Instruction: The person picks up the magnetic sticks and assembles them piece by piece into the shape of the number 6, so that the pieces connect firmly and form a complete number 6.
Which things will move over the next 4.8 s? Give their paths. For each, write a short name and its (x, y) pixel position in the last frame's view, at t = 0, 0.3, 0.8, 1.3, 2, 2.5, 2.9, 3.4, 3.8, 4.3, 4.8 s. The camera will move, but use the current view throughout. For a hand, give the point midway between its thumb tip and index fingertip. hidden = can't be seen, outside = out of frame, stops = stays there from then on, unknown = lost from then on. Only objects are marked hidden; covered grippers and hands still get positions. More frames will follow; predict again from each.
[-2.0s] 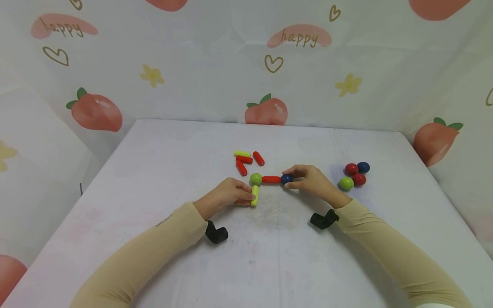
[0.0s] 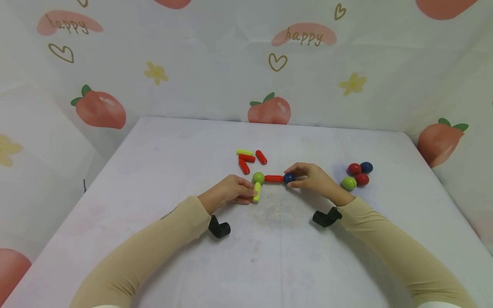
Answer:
green magnetic ball: (349, 183) (349, 183) (349, 183) (349, 183) (349, 183) (349, 183) (349, 183) (349, 183) (347, 184) (341, 188) (340, 188)
right hand: (285, 179) (285, 180) (285, 180) (285, 179) (295, 172) (329, 163) (346, 169) (351, 178) (346, 180) (339, 187) (337, 188)

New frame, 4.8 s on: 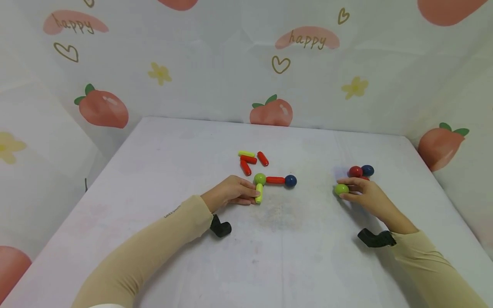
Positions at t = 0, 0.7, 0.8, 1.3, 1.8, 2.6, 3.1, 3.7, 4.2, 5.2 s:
green magnetic ball: (341, 190) (338, 187) (337, 187) (325, 187) (307, 194) (279, 206) (269, 207) (263, 208) (257, 208) (257, 208)
right hand: (338, 190) (334, 187) (334, 187) (323, 188) (304, 194) (275, 207) (265, 209) (260, 209) stops

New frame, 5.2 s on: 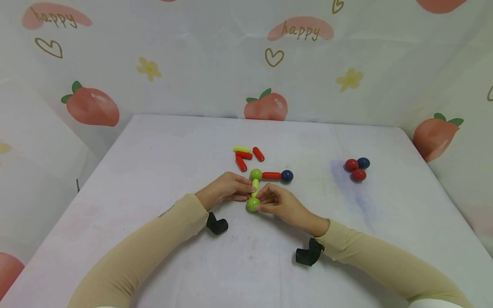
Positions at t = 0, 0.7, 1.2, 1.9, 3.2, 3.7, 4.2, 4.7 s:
left hand: (253, 188) (253, 188) (254, 189) (253, 189) (254, 190) (250, 188) (237, 147) (233, 140)
right hand: (254, 204) (255, 205) (270, 188) (285, 173) stops

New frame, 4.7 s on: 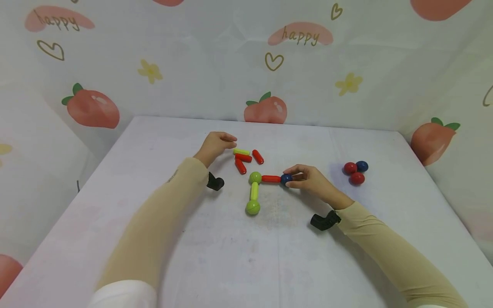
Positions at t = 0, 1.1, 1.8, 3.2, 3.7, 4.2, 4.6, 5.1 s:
yellow magnetic stick: (242, 152) (244, 152) (240, 143) (246, 181) (239, 185) (240, 188) (241, 191) (246, 216)
left hand: (233, 142) (238, 153) (233, 144) (240, 181) (234, 186) (235, 190) (237, 192) (242, 218)

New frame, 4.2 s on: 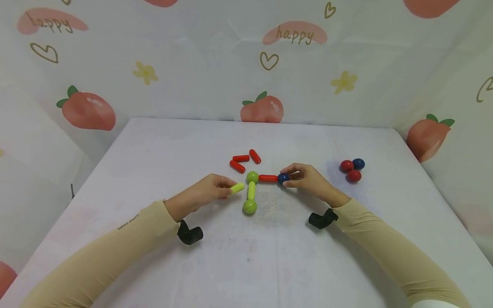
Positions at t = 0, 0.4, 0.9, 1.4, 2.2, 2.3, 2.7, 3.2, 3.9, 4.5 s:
yellow magnetic stick: (236, 188) (237, 191) (243, 216) (247, 227) (250, 222) stops
left hand: (232, 190) (234, 192) (239, 218) (244, 231) (247, 225) (247, 224) stops

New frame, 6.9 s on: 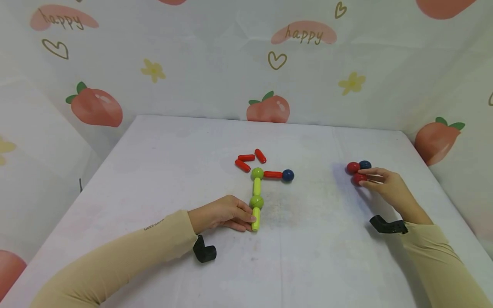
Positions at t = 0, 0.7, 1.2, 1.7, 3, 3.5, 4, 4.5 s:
red magnetic ball: (360, 179) (358, 181) (347, 180) (327, 183) (282, 214) (269, 229) (263, 235) (260, 238)
right hand: (359, 178) (355, 179) (345, 179) (326, 182) (278, 217) (264, 232) (258, 239) (255, 242)

